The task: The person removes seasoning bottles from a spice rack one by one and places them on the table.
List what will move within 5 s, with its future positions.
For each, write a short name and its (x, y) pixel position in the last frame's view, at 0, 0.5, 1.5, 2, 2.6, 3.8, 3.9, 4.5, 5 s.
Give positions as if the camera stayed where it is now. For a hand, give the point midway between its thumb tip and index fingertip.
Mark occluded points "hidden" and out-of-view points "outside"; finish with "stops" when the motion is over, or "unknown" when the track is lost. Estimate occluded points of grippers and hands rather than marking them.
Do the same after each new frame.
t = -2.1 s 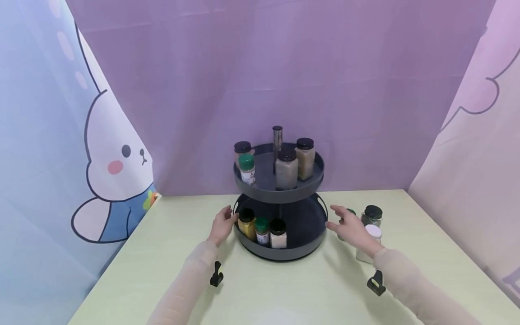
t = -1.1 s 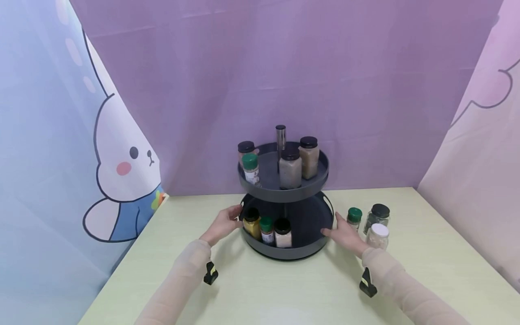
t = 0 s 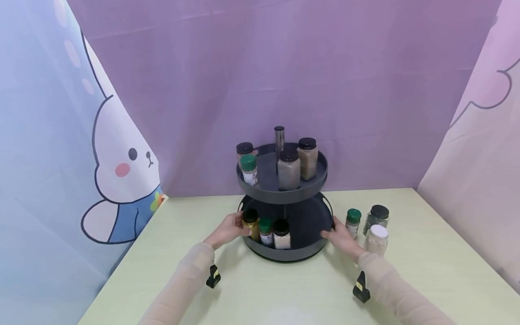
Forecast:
yellow spice jar with black lid: (251, 225) (251, 225) (251, 224) (250, 221) (247, 215) (231, 212) (229, 211) (219, 213) (212, 216)
left hand: (251, 222) (251, 223) (252, 225) (251, 220) (248, 212) (230, 207) (228, 207) (217, 209) (211, 213)

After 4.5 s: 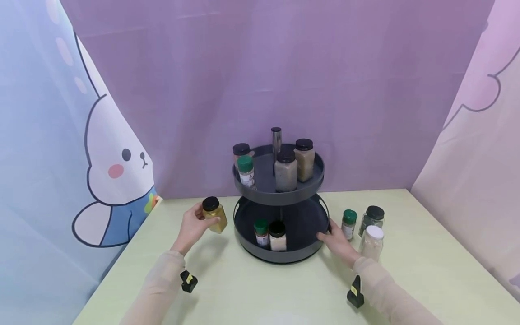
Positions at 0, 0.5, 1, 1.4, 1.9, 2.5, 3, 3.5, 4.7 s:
yellow spice jar with black lid: (214, 215) (208, 218) (208, 223) (209, 227) stops
left hand: (213, 210) (206, 214) (206, 219) (206, 222) (205, 224) unknown

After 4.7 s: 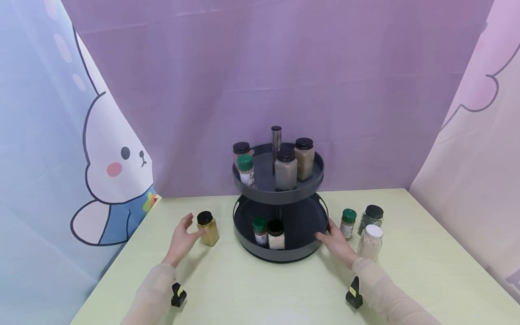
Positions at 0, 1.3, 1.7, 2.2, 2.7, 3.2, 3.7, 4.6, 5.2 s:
small red spice bottle with green cap: (260, 232) (260, 232) (260, 232) (261, 232) (260, 231) (259, 231) (259, 231) (251, 225) (236, 220)
left hand: (196, 221) (236, 221) (251, 224) (261, 224) (263, 227) (263, 228) (263, 228) (253, 218) (238, 212)

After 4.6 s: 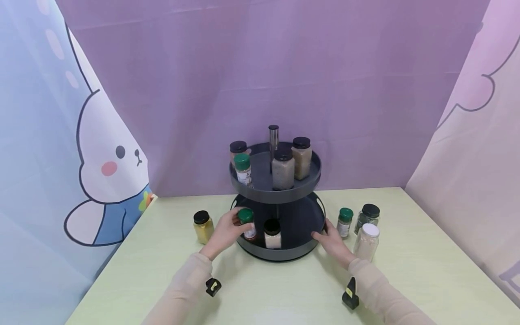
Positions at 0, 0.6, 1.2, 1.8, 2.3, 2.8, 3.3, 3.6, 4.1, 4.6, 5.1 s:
small red spice bottle with green cap: (248, 224) (233, 220) (218, 223) (211, 227) (212, 229) (213, 232) (215, 234) stops
left hand: (250, 217) (235, 211) (219, 214) (210, 217) (211, 220) (213, 224) stops

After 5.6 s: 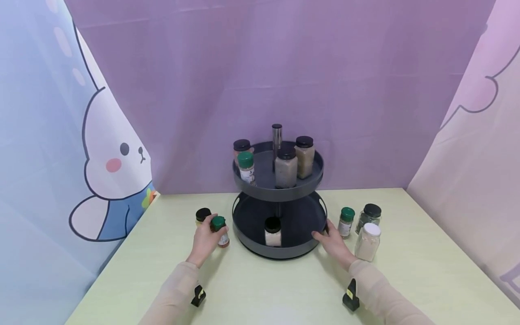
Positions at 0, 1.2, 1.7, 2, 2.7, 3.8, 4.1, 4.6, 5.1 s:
left hand: (219, 221) (223, 212) (243, 217) (253, 222) (269, 227) (276, 230) stops

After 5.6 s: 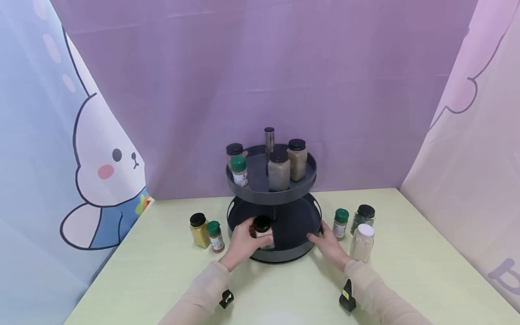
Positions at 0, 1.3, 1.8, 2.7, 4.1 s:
white seasoning jar with black lid: (263, 232) (235, 235) (224, 238) (204, 244) (199, 249)
left hand: (268, 230) (238, 231) (227, 233) (207, 235) (200, 242)

